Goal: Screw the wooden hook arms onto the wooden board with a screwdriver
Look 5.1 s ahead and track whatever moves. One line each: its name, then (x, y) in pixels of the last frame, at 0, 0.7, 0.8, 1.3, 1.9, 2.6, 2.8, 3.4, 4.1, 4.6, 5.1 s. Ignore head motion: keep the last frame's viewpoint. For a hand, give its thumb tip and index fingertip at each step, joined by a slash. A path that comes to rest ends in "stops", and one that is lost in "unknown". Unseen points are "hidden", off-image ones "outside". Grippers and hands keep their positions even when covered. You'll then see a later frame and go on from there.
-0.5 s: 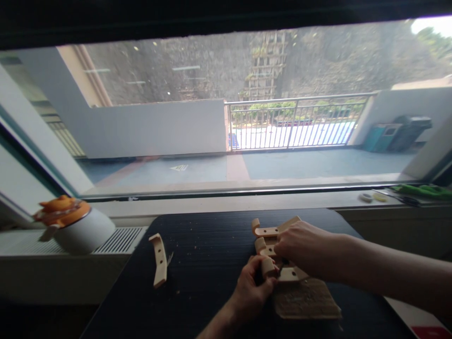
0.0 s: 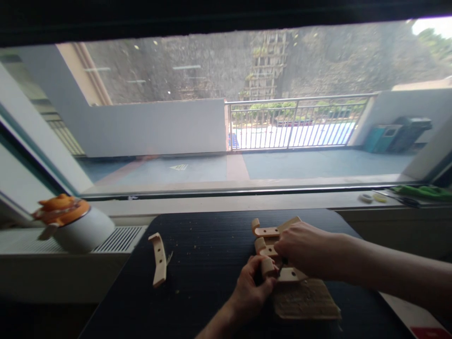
small dark-handled screwdriver: (283, 262) (282, 263) (282, 264) hidden hidden (284, 272) (285, 272) (285, 271) (285, 271) (284, 271) hidden
right hand: (293, 260)/(293, 265) (285, 257)/(283, 264) (288, 260)/(287, 265) (287, 259)/(283, 268) unknown

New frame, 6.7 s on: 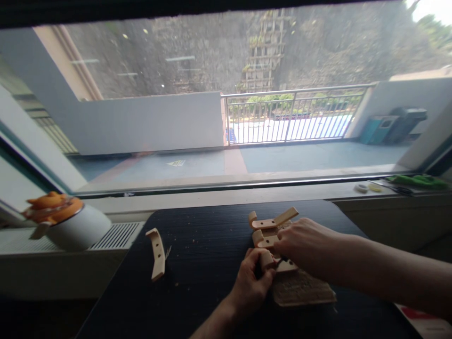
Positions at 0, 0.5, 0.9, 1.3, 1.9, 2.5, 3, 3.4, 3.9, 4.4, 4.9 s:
right hand: (292, 257)/(282, 260) (290, 252)/(287, 259) (287, 253)/(280, 258) (289, 253)/(286, 261) (284, 255)/(278, 260) (298, 255)/(293, 264) (289, 258)/(281, 264) (293, 258)/(282, 262) (289, 253)/(281, 260) (297, 250)/(289, 261) (289, 255)/(280, 260)

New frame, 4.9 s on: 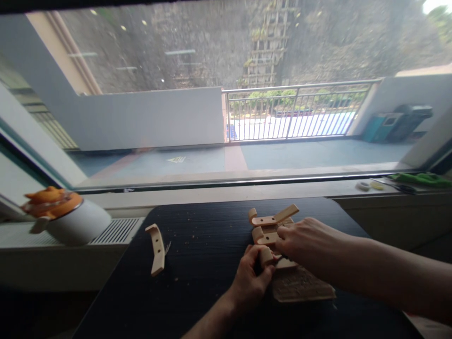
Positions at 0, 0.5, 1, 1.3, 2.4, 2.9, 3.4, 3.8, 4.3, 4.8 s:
right hand: (289, 252)/(281, 257) (293, 246)/(290, 258) (285, 247)/(281, 260) (287, 250)/(283, 262) unknown

